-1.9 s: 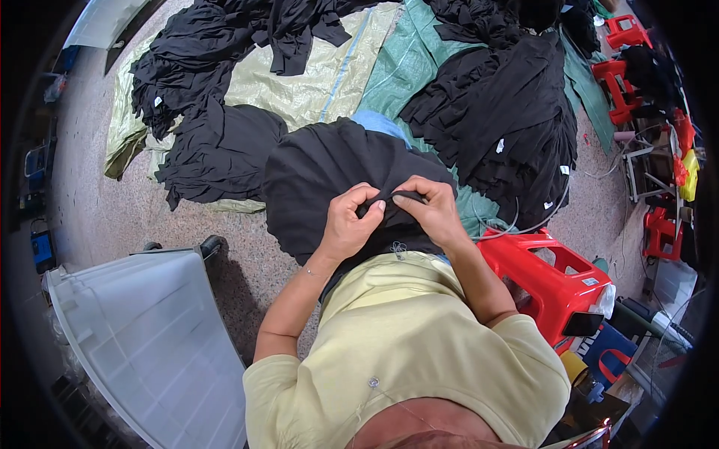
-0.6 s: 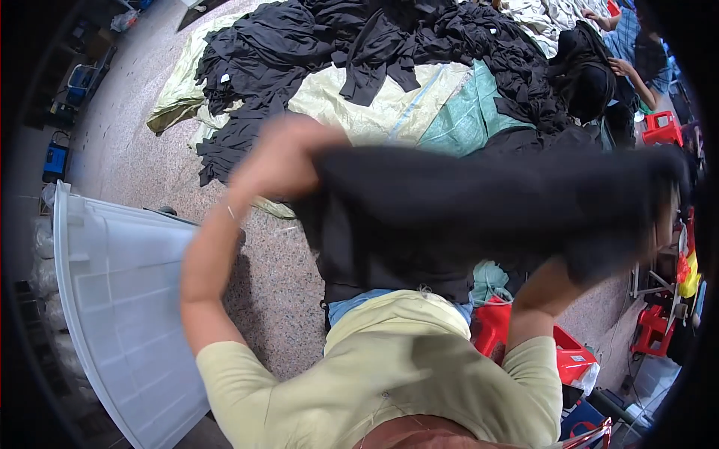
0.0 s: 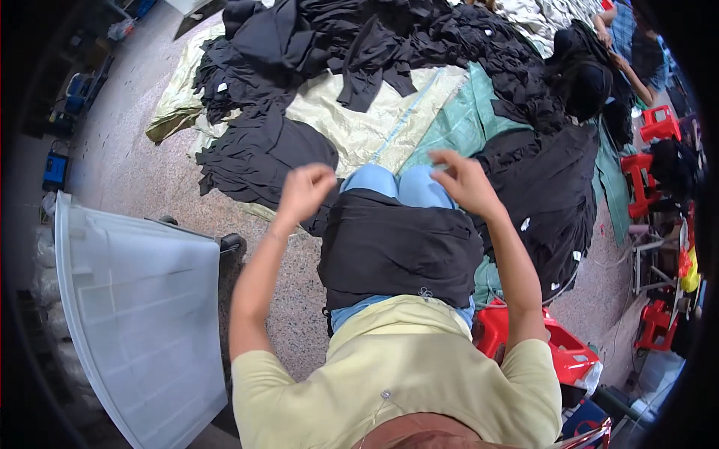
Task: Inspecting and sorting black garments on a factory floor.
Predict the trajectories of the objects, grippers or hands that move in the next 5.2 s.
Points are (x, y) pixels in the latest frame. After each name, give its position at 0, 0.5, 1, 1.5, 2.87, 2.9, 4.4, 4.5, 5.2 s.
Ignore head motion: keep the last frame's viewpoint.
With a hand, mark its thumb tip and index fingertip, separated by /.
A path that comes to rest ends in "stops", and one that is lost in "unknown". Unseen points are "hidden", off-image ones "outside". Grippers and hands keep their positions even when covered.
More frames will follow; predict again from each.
black garment: (399, 247) (399, 247) (403, 249) (403, 248) (401, 231) (400, 231) (383, 228) stops
left hand: (330, 176)/(327, 172) (378, 234)/(379, 230) (394, 283)/(392, 276) (359, 293)/(372, 275) (369, 204)/(368, 201) (340, 200)/(339, 197) (431, 224)/(427, 225) (434, 233)/(428, 232) (422, 248)/(418, 250)
right hand: (433, 173)/(433, 154) (469, 254)/(477, 234) (474, 268)/(474, 271) (489, 264)/(493, 264) (493, 185)/(490, 193) (493, 187)/(490, 194) (432, 261)/(436, 254) (434, 261)/(437, 254) (434, 254)/(435, 247)

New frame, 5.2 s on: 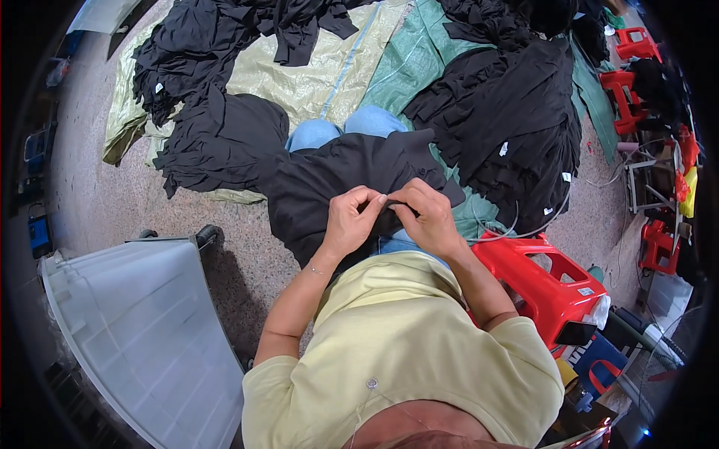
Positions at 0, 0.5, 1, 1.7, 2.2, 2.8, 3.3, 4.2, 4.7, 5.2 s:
left hand: (383, 199)/(380, 201) (382, 210)/(382, 206) (379, 202)/(379, 209) (388, 189)/(387, 200) (384, 195)/(387, 198) (387, 207)/(385, 213) (386, 211)/(383, 215) (387, 217)/(384, 215) (384, 218)/(384, 216) (387, 198)/(382, 206)
right hand: (397, 204)/(396, 197) (400, 207)/(398, 201) (392, 208)/(393, 207) (393, 229)/(399, 221) (404, 210)/(404, 203) (402, 214)/(402, 207) (403, 215)/(401, 208) (401, 218)/(398, 210) (396, 215)/(397, 211) (401, 225)/(405, 217)

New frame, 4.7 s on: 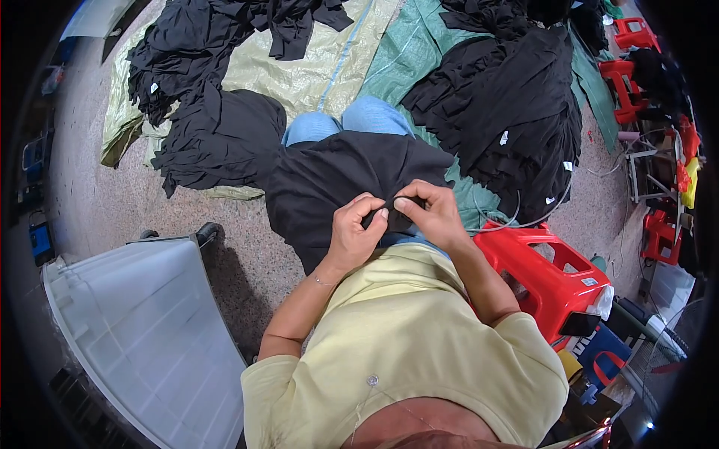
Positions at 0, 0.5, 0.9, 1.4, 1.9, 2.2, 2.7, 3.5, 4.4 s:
left hand: (384, 210)/(384, 208) (387, 189)/(381, 198) (398, 169)/(398, 168) (387, 171)/(388, 178) (396, 188)/(384, 196) (384, 191)/(381, 199) (387, 200)/(384, 201) (386, 213)/(382, 211) (382, 197)/(384, 198)
right hand: (396, 206)/(397, 202) (401, 217)/(405, 208) (401, 222)/(406, 208) (403, 212)/(405, 203) (391, 224)/(392, 217) (399, 212)/(398, 202) (402, 210)/(400, 201) (402, 212)/(400, 206) (390, 195)/(393, 180)

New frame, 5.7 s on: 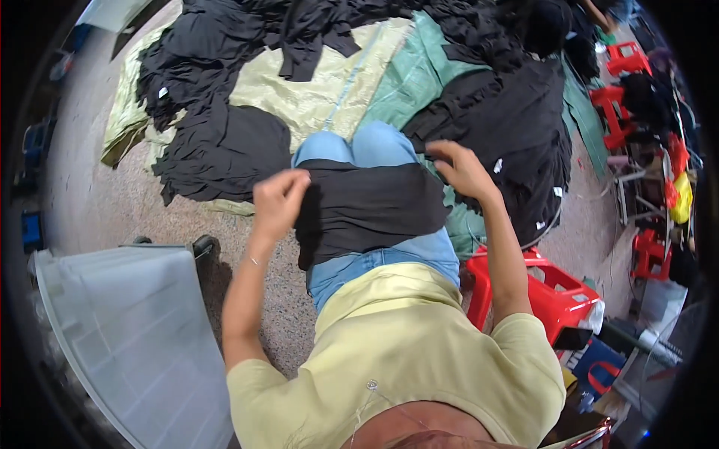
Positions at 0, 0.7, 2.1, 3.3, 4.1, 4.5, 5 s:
black garment: (368, 208) (409, 189) (392, 185) (354, 198) stops
left hand: (305, 178)/(304, 175) (342, 231)/(335, 199) (427, 199)/(416, 183) (397, 204)/(397, 207) (393, 174)/(386, 172) (386, 204)/(387, 207) (391, 221)/(387, 213)
right hand: (439, 165)/(430, 146) (524, 176)/(521, 179) (503, 155)/(503, 146) (397, 234)/(414, 230) (403, 210)/(410, 202) (403, 215)/(405, 207) (404, 221)/(401, 210)

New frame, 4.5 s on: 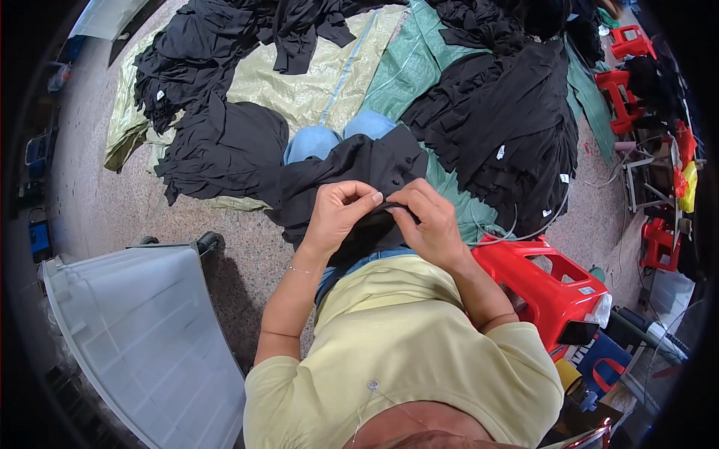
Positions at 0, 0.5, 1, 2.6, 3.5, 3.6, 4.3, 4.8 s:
black garment: (343, 185) (340, 188) (342, 191) (338, 192) (334, 199) stops
left hand: (378, 197)/(378, 200) (384, 214)/(379, 206) (378, 211)/(382, 212) (384, 202)/(379, 205) (383, 224)/(379, 220) (383, 225)/(380, 220) (383, 225)/(384, 213) (383, 223)/(380, 221)
right hand: (395, 208)/(396, 200) (397, 214)/(392, 203) (395, 212)/(394, 205) (404, 227)/(406, 218) (399, 226)/(395, 216) (400, 224)/(396, 215) (396, 217)/(401, 211) (390, 212)/(392, 217)

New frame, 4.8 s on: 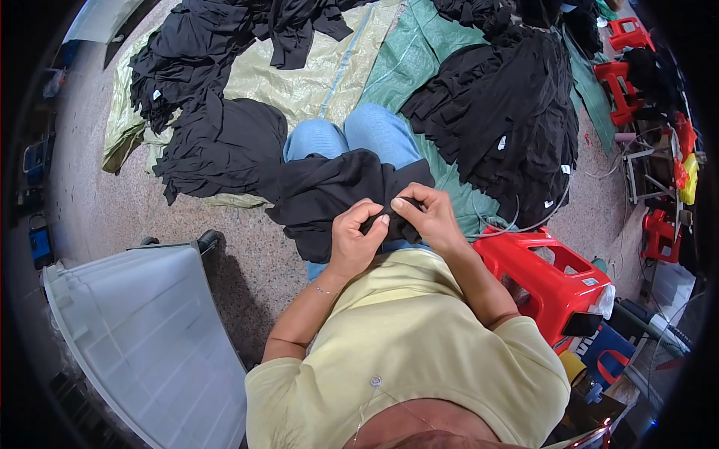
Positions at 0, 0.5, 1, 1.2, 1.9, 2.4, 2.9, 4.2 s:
black garment: (337, 196) (335, 190) (346, 191) (343, 189) (331, 194) (331, 195) (334, 199) (439, 233)
left hand: (386, 216)/(383, 214) (394, 198)/(379, 210) (395, 189)/(394, 202) (390, 191)/(393, 197) (392, 194)/(390, 203) (391, 207)/(384, 212) (396, 217)/(390, 215) (379, 261)/(385, 197)
right hand: (393, 205)/(395, 210) (404, 230)/(404, 221) (407, 215)/(412, 204) (408, 212)/(412, 203) (414, 210)/(416, 206) (407, 214)/(405, 205) (408, 218)/(405, 209) (548, 227)/(548, 203)

